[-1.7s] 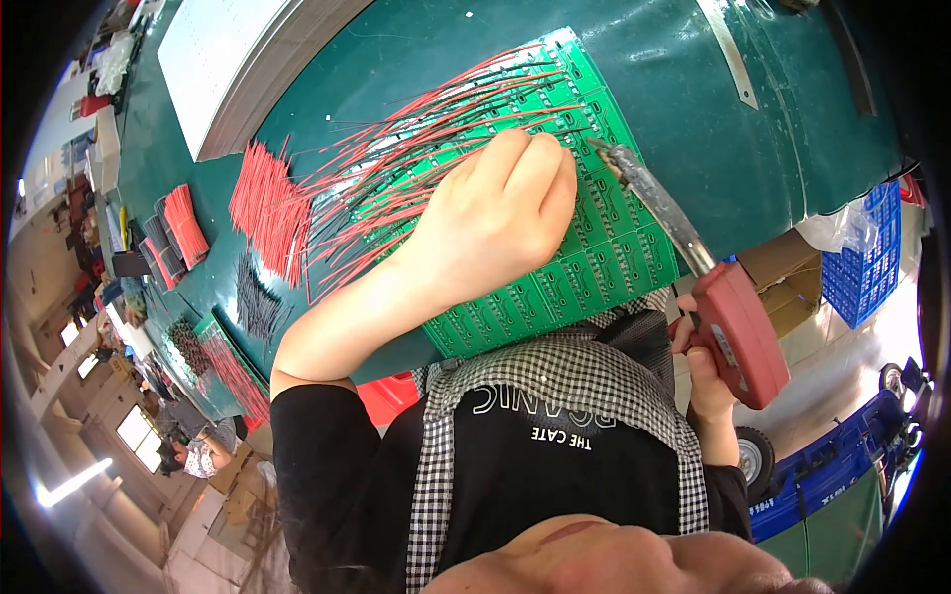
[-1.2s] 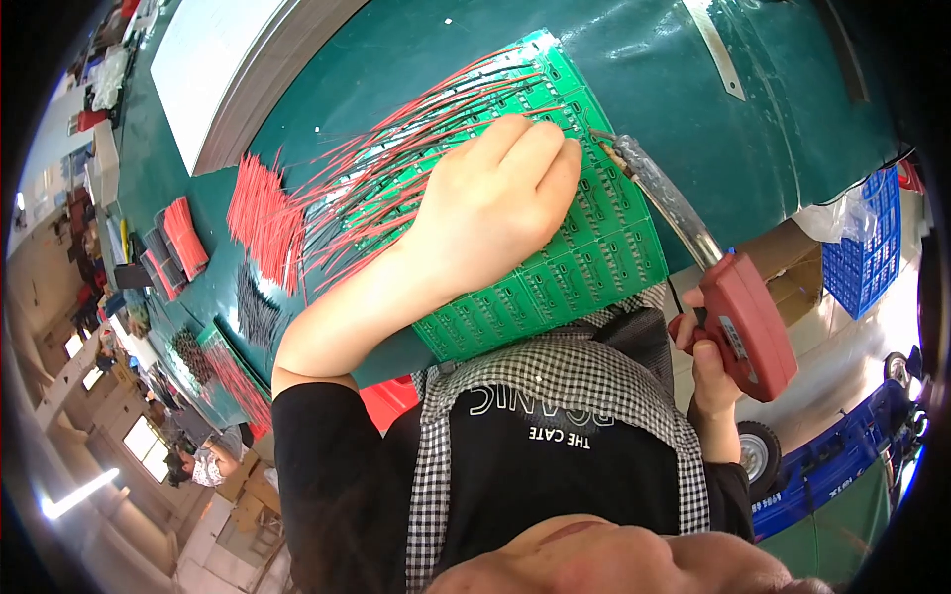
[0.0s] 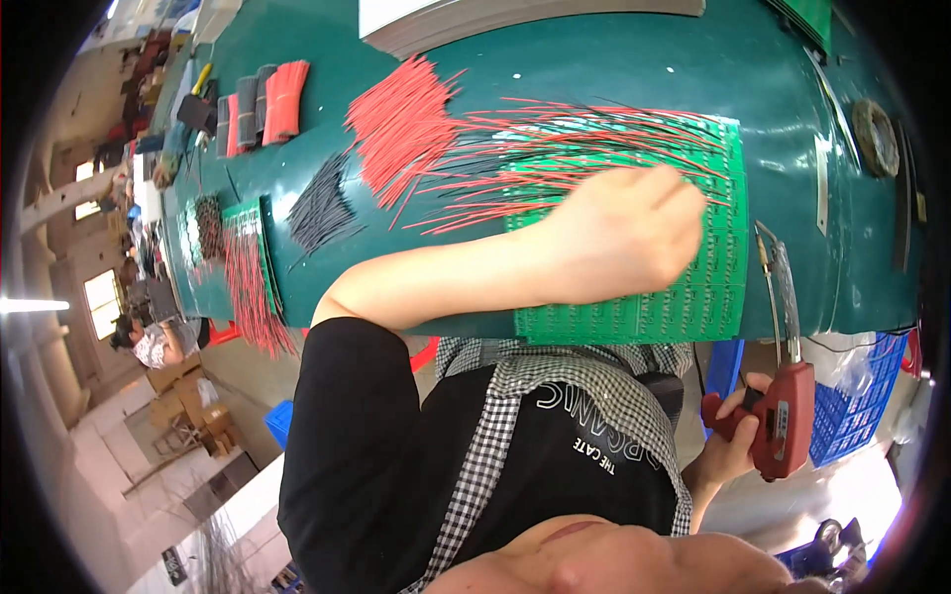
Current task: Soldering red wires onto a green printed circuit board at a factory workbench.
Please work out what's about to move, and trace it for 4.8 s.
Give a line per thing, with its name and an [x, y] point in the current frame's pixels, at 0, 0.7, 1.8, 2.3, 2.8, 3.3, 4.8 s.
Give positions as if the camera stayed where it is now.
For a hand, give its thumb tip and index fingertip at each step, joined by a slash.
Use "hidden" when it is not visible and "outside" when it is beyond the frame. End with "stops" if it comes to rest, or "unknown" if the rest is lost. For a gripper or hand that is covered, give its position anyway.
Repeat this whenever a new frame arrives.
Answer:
red soldering gun: [789, 389] [777, 377] [788, 366] [658, 331] [726, 378] [698, 373] [702, 373]
bunch of black wires: hidden [329, 189] [473, 237] [558, 355] [497, 279] [443, 216] [435, 226]
left hand: [653, 233]/[666, 217] [339, 185]/[321, 176] [464, 246]/[481, 227] [600, 354]/[613, 360] [525, 238]/[557, 215] [520, 246]/[548, 221] [521, 241]/[550, 213]
right hand: [746, 417]/[772, 379] [731, 410]/[754, 368] [730, 372]/[769, 339] [662, 352]/[687, 316] [659, 407]/[694, 362] [640, 408]/[678, 360] [641, 408]/[672, 362]

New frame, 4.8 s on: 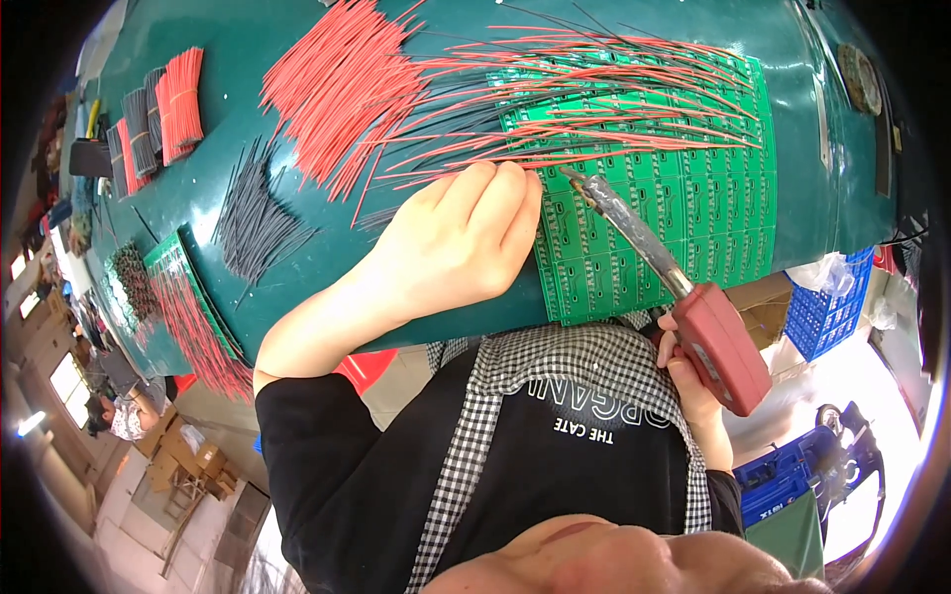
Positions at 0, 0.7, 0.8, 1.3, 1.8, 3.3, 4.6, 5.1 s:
red soldering gun: [707, 318] [708, 316] [708, 313] [721, 317] [725, 320] [722, 316] [722, 313] [761, 263]
bunch of black wires: [386, 217] [404, 209] [404, 209] [402, 199] hidden hidden [394, 195] [633, 284]
left hand: [495, 212]/[528, 175] [516, 209]/[555, 174] [516, 210]/[554, 175] [516, 207]/[552, 174] [522, 184]/[557, 156] [502, 224]/[543, 189] [512, 196]/[547, 170] [634, 309]/[644, 302]
right hand: [652, 363]/[673, 310] [654, 360]/[673, 314] [650, 361]/[669, 313] [668, 360]/[689, 306] [670, 354]/[681, 319] [665, 360]/[699, 294] [669, 343]/[677, 314] [651, 327]/[711, 238]

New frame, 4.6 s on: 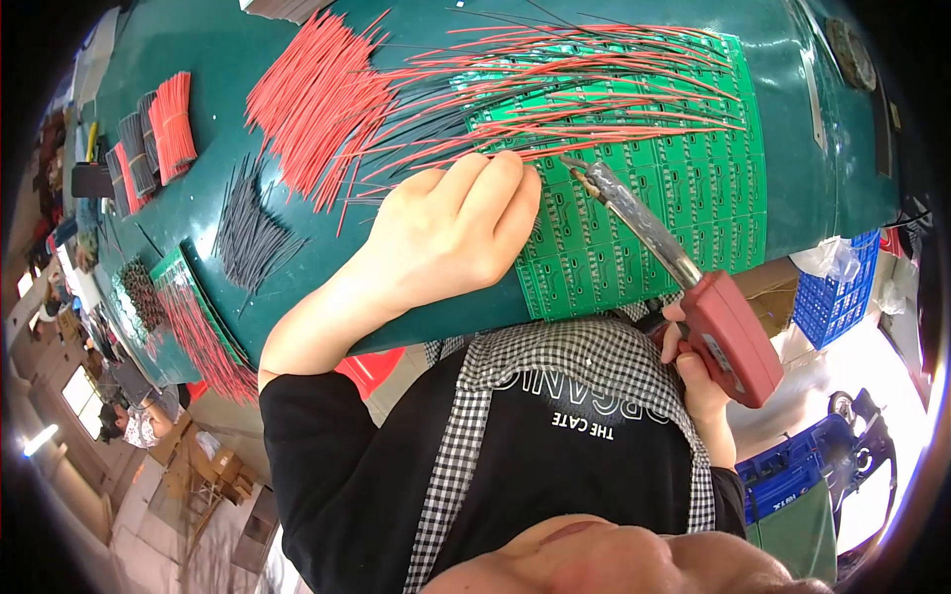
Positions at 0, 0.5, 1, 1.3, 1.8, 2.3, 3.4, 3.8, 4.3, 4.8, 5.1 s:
red soldering gun: [718, 304] [752, 252] [755, 235] [760, 240] [704, 284] [730, 228] [715, 291] [748, 252] [721, 308] [737, 319] [717, 309]
bunch of black wires: [374, 203] [618, 279] [645, 285] [614, 307] [576, 348] [583, 328] [598, 327] [606, 327] [661, 335] [392, 235] [388, 238]
left hand: [490, 197]/[522, 169] [620, 304]/[631, 296] [671, 318]/[660, 305] [670, 311]/[664, 315] [667, 324]/[667, 320] [670, 316]/[665, 317] [660, 322]/[662, 324] [672, 321]/[679, 308] [662, 341]/[660, 339] [517, 220]/[548, 185] [509, 210]/[542, 171]
right hand: [664, 336]/[671, 306] [639, 322]/[698, 228] [664, 284]/[718, 217] [672, 287]/[721, 239] [690, 320]/[728, 278] [665, 303]/[711, 215] [689, 316]/[735, 290] [680, 315]/[751, 236] [674, 329]/[703, 303] [683, 352]/[696, 321] [664, 354]/[674, 318]

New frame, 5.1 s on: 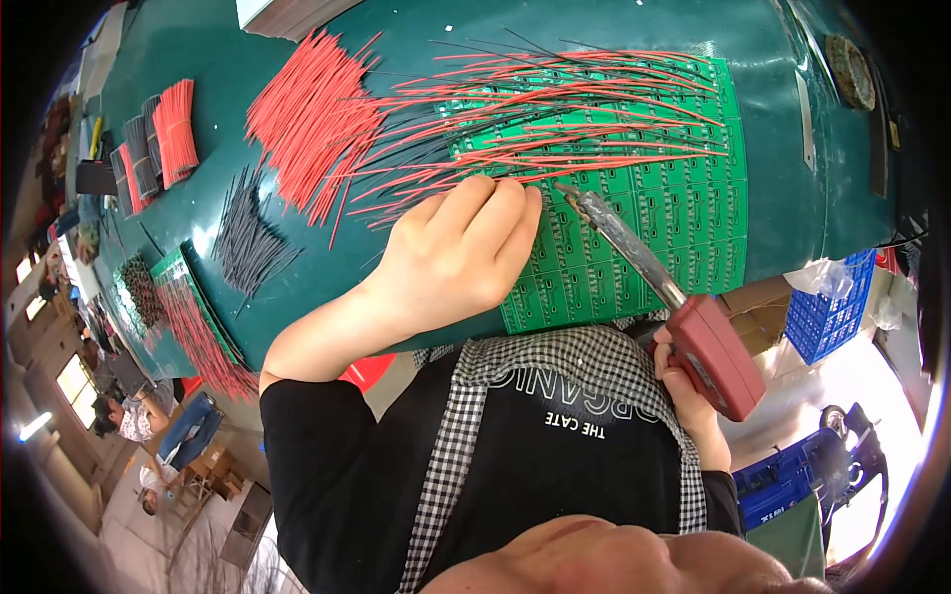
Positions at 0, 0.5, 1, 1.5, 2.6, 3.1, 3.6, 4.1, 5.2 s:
red soldering gun: [700, 327] [697, 326] [694, 339] [710, 327] [704, 327] [706, 324] [718, 320] [723, 330] [726, 327]
bunch of black wires: [377, 252] [378, 255] [380, 253] [386, 249] [394, 243] [393, 241] [392, 243] [406, 237] [406, 235]
left hand: [493, 229]/[525, 193] [496, 231]/[528, 195] [496, 229]/[529, 192] [513, 228]/[545, 190] [513, 215]/[545, 181] [515, 212]/[547, 178] [523, 206]/[552, 173] [539, 219]/[579, 185] [537, 211]/[569, 177]
right hand: [645, 369]/[656, 334] [643, 370]/[656, 328] [642, 362]/[677, 320] [655, 355]/[665, 330] [651, 369]/[682, 313] [647, 355]/[668, 318] [665, 367]/[696, 295] [672, 370]/[686, 340] [669, 362]/[699, 302]

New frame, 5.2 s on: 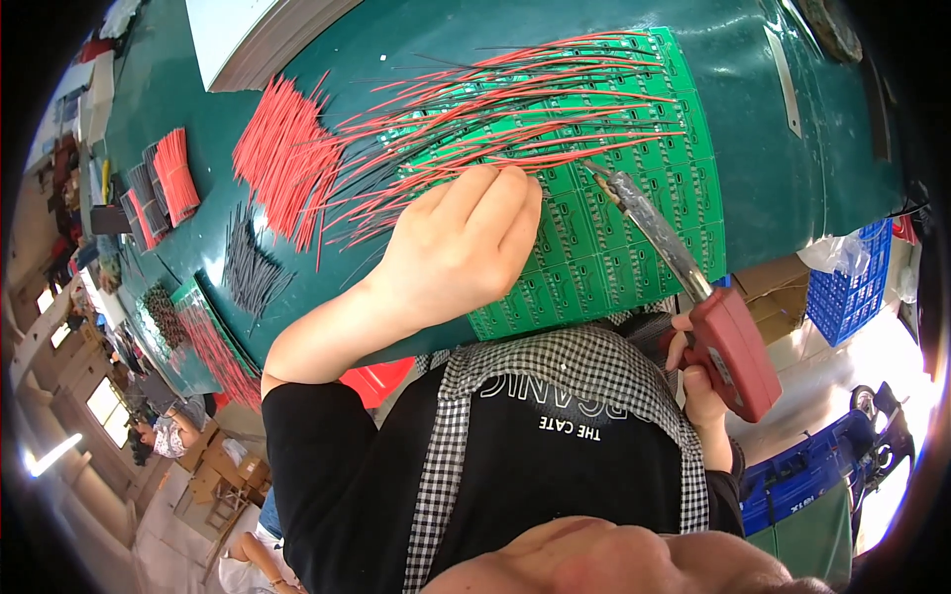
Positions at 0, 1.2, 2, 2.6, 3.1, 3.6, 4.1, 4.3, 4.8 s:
red soldering gun: [724, 321] [732, 317] [718, 315] [737, 319] [739, 316] [726, 314] [761, 311] [754, 312] [738, 314]
bunch of black wires: [371, 258] [381, 250] [386, 246] [387, 247] hidden hidden hidden hidden hidden
left hand: [498, 219]/[524, 182] [523, 210]/[553, 168] [547, 206]/[580, 167] [541, 204]/[578, 163] [573, 198]/[607, 161] [572, 193]/[605, 157] [584, 193]/[616, 158] [599, 188]/[631, 155] [599, 184]/[628, 149]
right hand: [663, 361]/[693, 295] [670, 360]/[704, 294] [664, 348]/[679, 320] [686, 368]/[709, 297] [682, 342]/[703, 309] [678, 349]/[706, 307] [722, 365]/[729, 291] [707, 355]/[720, 296] [686, 345]/[716, 307]

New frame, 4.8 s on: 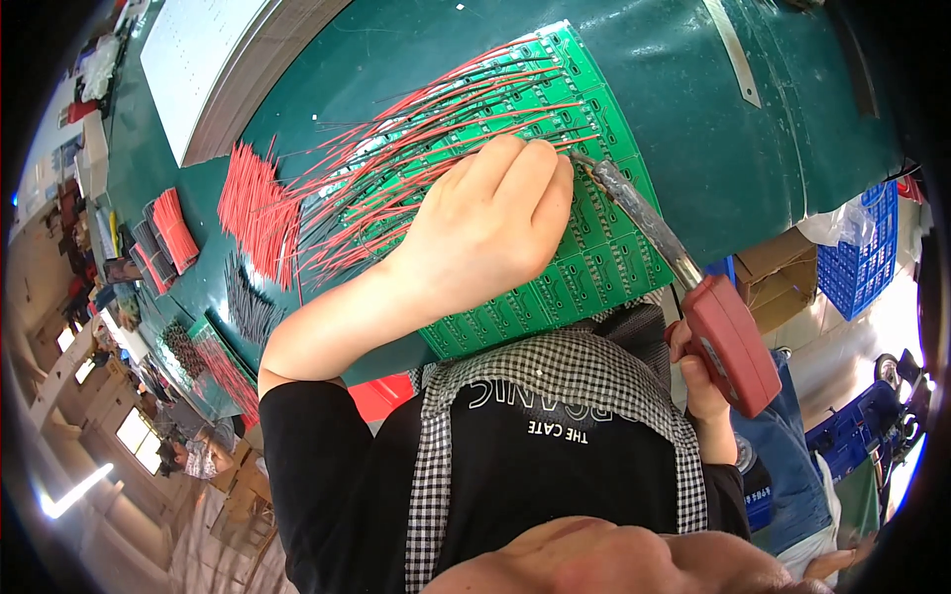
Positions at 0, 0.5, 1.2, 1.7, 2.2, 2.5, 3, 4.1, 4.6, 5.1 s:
red soldering gun: [718, 309] [744, 308] [731, 304] [756, 299] [760, 318] [743, 338] [746, 346] [595, 338] [709, 384] [718, 346]
bunch of red wires: hidden hidden hidden hidden [255, 201] [265, 188] [219, 216] [489, 384] [250, 231] [376, 268]
left hand: [531, 200]/[553, 160] [545, 187]/[566, 157] [560, 181]/[589, 148] [555, 190]/[581, 148] [261, 200]/[248, 190] [277, 186]/[268, 174] [215, 211]/[222, 196] [497, 393]/[522, 378] [248, 229]/[245, 212] [463, 293]/[464, 272]
right hand: [664, 345]/[692, 303] [700, 369]/[718, 283] [682, 362]/[712, 280] [711, 359]/[720, 287] [713, 362]/[736, 309] [689, 382]/[713, 329] [697, 385]/[721, 335] [589, 353]/[588, 333] [667, 391]/[720, 355] [651, 399]/[696, 313]

